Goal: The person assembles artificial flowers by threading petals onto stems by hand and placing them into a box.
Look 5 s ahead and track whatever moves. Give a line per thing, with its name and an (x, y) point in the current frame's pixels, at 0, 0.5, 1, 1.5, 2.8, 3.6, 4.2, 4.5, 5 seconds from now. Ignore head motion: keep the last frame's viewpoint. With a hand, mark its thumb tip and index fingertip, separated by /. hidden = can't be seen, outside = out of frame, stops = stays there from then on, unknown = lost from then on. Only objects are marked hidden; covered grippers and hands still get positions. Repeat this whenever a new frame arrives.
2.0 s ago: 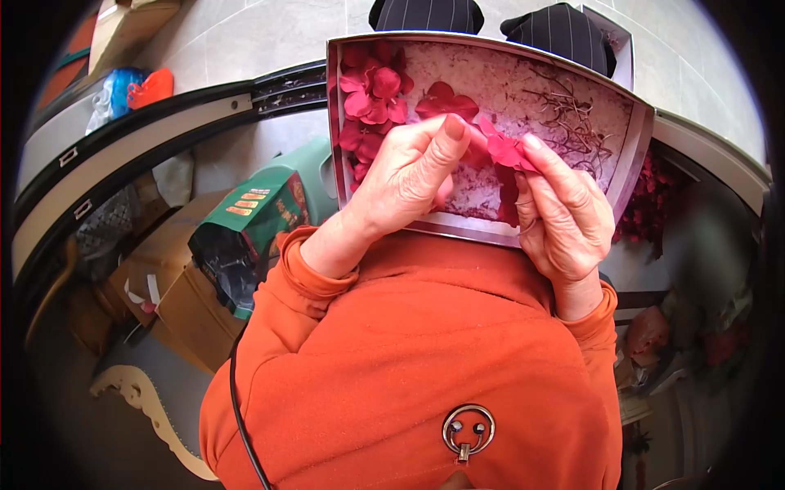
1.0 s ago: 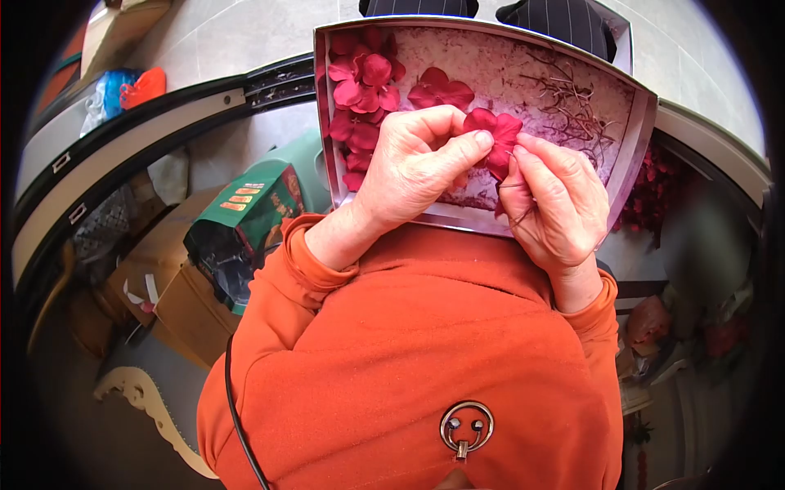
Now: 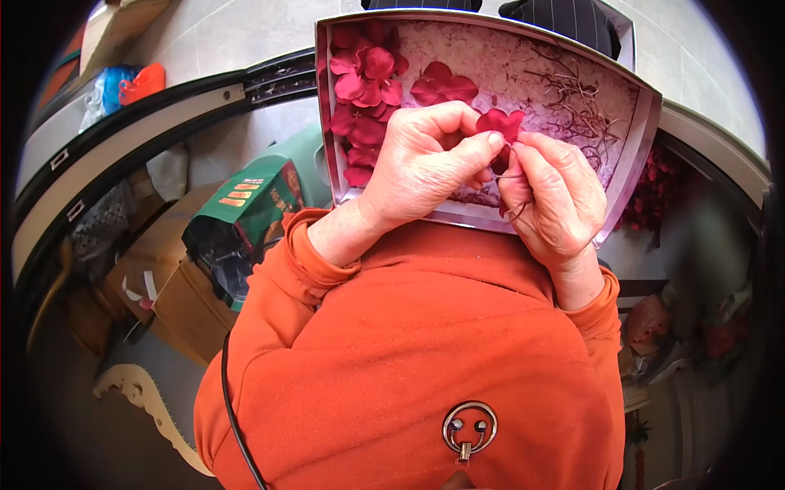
red artificial flower sprig: (505, 181) (501, 186) (507, 182) (518, 229) (501, 214) (510, 211) (504, 220) (498, 209) (513, 215)
red fabric petal piece: hidden hidden hidden (490, 132) (497, 133) (504, 151) (492, 127) (489, 133) (505, 148)
left hand: (495, 137)/(494, 144) (495, 141)/(499, 142) (497, 148)/(502, 147) (499, 187)/(496, 197) (489, 130)/(480, 121) (498, 147)/(495, 122) (476, 111)/(479, 116) (475, 112)/(478, 118) (497, 156)/(497, 144)
right hand: (508, 164)/(520, 144) (517, 157)/(522, 142) (511, 159)/(520, 141) (528, 184)/(530, 175) (504, 180)/(501, 171) (520, 168)/(520, 162) (512, 188)/(507, 180) (503, 188)/(498, 176) (513, 176)/(514, 166)

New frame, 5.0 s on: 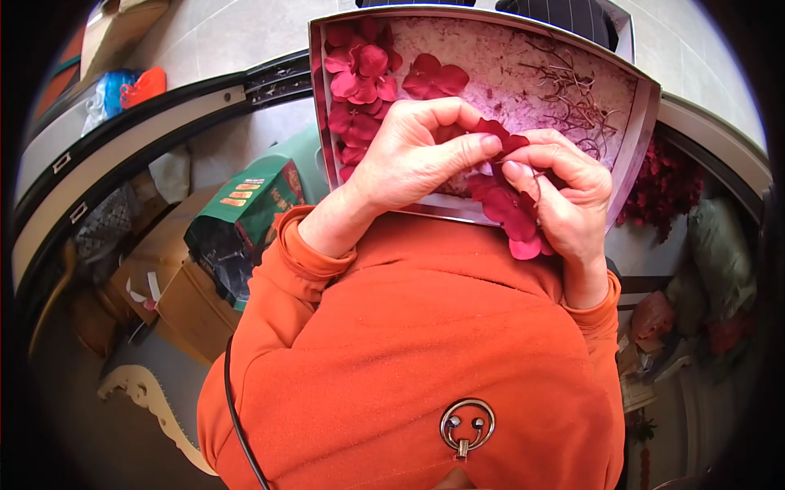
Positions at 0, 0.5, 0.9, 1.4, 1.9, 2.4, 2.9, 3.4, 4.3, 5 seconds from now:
red artificial flower sprig: (510, 208) (510, 206) (506, 195) (499, 189) (499, 187) (499, 182) (505, 211) (482, 196) (492, 206) (490, 205)
red fabric petal piece: (435, 78) (435, 78) (435, 78) (435, 78) (435, 78) (435, 78) (435, 78) (458, 85) (499, 129) (501, 131)
left hand: (492, 148)/(492, 137) (493, 148)/(493, 151) (487, 137)/(485, 140) (489, 141)/(486, 142) (490, 138)/(485, 143) (494, 141)/(489, 144) (476, 149)/(467, 145) (443, 97)/(448, 87) (488, 128)/(491, 133) (495, 140)/(486, 139)
right hand: (509, 169)/(509, 158) (512, 163)/(516, 155) (507, 169)/(516, 152) (501, 173)/(509, 153) (500, 169)/(507, 158) (501, 166)/(505, 154) (514, 184)/(523, 167) (492, 163)/(494, 159) (506, 164)/(502, 156) (511, 165)/(520, 175)

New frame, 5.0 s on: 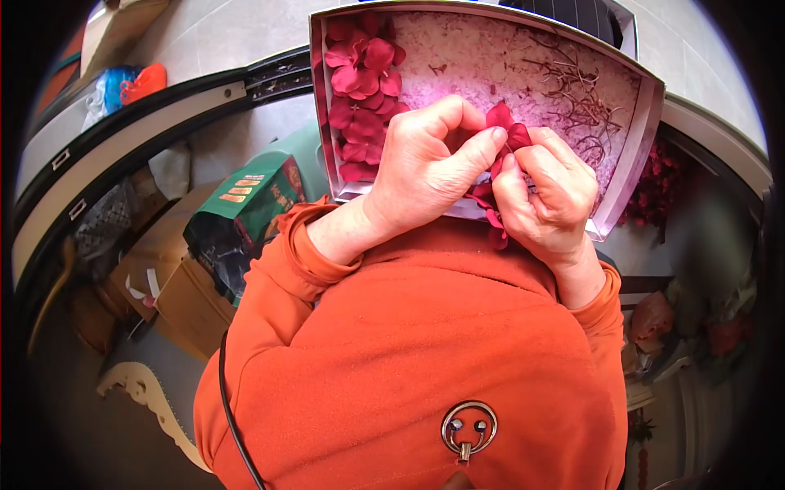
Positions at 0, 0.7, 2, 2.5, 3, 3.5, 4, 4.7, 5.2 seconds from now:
red artificial flower sprig: (493, 202) (491, 204) (493, 204) (492, 208) (495, 204) (494, 203) (513, 195) (496, 222) (500, 240)
left hand: (499, 137)/(490, 136) (500, 141)/(495, 130) (496, 132)/(489, 130) (501, 139)/(490, 133) (494, 132)/(492, 125) (499, 134)/(499, 128) (494, 134)/(500, 124) (398, 173)/(402, 163) (466, 184)/(467, 155)
right hand: (514, 162)/(524, 172) (510, 160)/(517, 164) (511, 161)/(519, 166) (507, 163)/(517, 166) (515, 156)/(516, 154) (512, 155)/(515, 157) (523, 148)/(533, 133) (491, 199)/(491, 190) (502, 198)/(496, 193)

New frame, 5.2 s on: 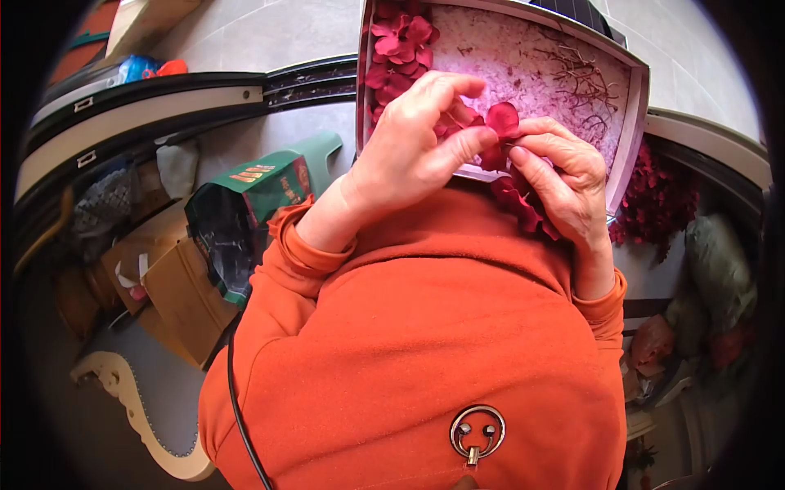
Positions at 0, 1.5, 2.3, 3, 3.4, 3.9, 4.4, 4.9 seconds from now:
red artificial flower sprig: (518, 194) (499, 192) (499, 192) (503, 187) (502, 187) (605, 220) (680, 217) hidden
left hand: (485, 136)/(485, 110) (493, 139)/(491, 143) (500, 139)/(502, 142) (498, 133)/(497, 136) (499, 133)/(499, 136) (526, 119)/(528, 113) (600, 125)/(592, 108) (545, 119)/(570, 128)
right hand: (517, 151)/(512, 148) (514, 158)/(515, 153) (515, 159)/(511, 155) (512, 154)/(514, 150) (511, 153)/(512, 149) (628, 202)/(623, 188) (695, 209)/(698, 208) (559, 105)/(566, 82)

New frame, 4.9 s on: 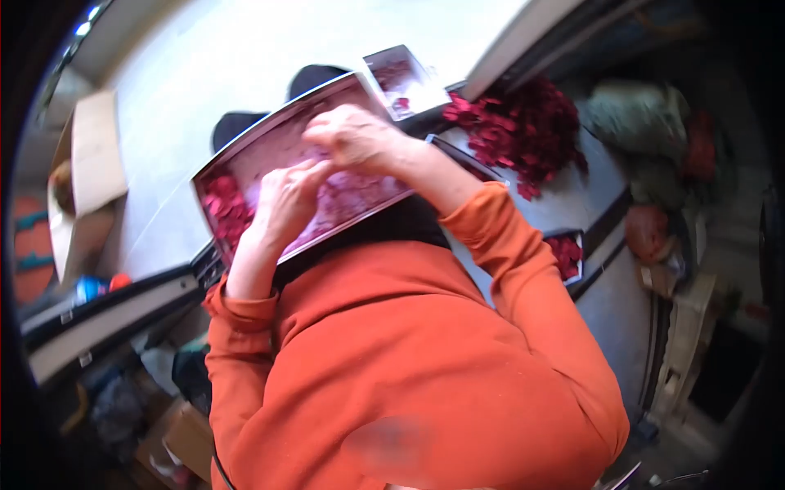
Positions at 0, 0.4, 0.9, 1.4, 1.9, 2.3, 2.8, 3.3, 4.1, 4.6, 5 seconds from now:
shallow cardboard box: (307, 165) (307, 165) (307, 165) (307, 165) (307, 165) (296, 183) stops
thin brown branched stem: hidden (282, 189) (295, 192) (295, 189) (302, 242) (268, 216) (284, 241) (318, 254) (319, 257) (308, 246) (326, 235)
red fabric petal piece: hidden hidden hidden hidden (232, 249) (232, 249) (232, 249) (232, 249) (232, 249) (232, 249) (261, 226)
left hand: (315, 179)/(337, 168) (276, 202)/(272, 182) (278, 204)/(262, 169) (275, 205)/(260, 173) (291, 256)/(283, 225) (273, 242)/(232, 206) (284, 244)/(233, 201) (320, 268)/(315, 256) (274, 229)/(270, 226) (286, 229)/(275, 207) (270, 214)/(266, 206)
right hand: (320, 161)/(315, 143) (337, 133)/(315, 132) (317, 172)/(304, 169) (311, 170)/(308, 165) (249, 176)/(247, 164) (329, 115)/(301, 103) (304, 239)/(284, 228) (323, 254)/(319, 248) (313, 251)/(316, 243) (307, 240)/(309, 239) (323, 224)/(327, 225)

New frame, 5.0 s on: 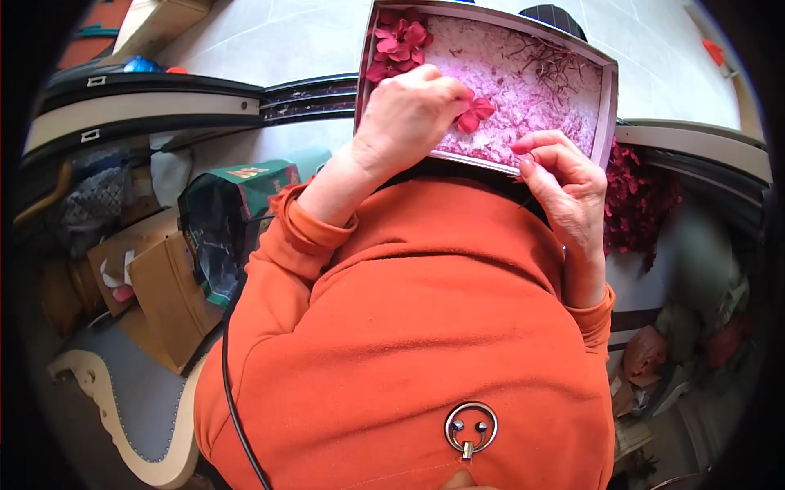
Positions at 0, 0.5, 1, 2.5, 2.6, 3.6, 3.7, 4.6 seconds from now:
thin brown branched stem: (518, 174) (515, 154) (515, 169) (514, 167) (514, 166) (513, 171) (508, 171) (524, 164)
red fabric petal piece: (473, 111) (515, 129) (515, 133) (517, 142) (517, 142) (507, 162) (501, 164) hidden
red fabric petal piece: hidden hidden hidden (438, 102) (438, 102) (441, 108) (444, 109) (519, 129)
left hand: (459, 102)/(460, 91) (485, 127)/(505, 117) (501, 133)/(508, 130) (505, 148)/(507, 148) (505, 147)/(507, 149) (434, 111)/(431, 102) (439, 109)/(435, 102) (503, 140)/(508, 137)
right hand: (523, 163)/(525, 166) (511, 157)/(508, 158) (515, 160)/(514, 164) (513, 169)/(520, 156) (513, 169)/(520, 156) (514, 164)/(516, 162) (510, 165)/(510, 163) (515, 151)/(521, 144)

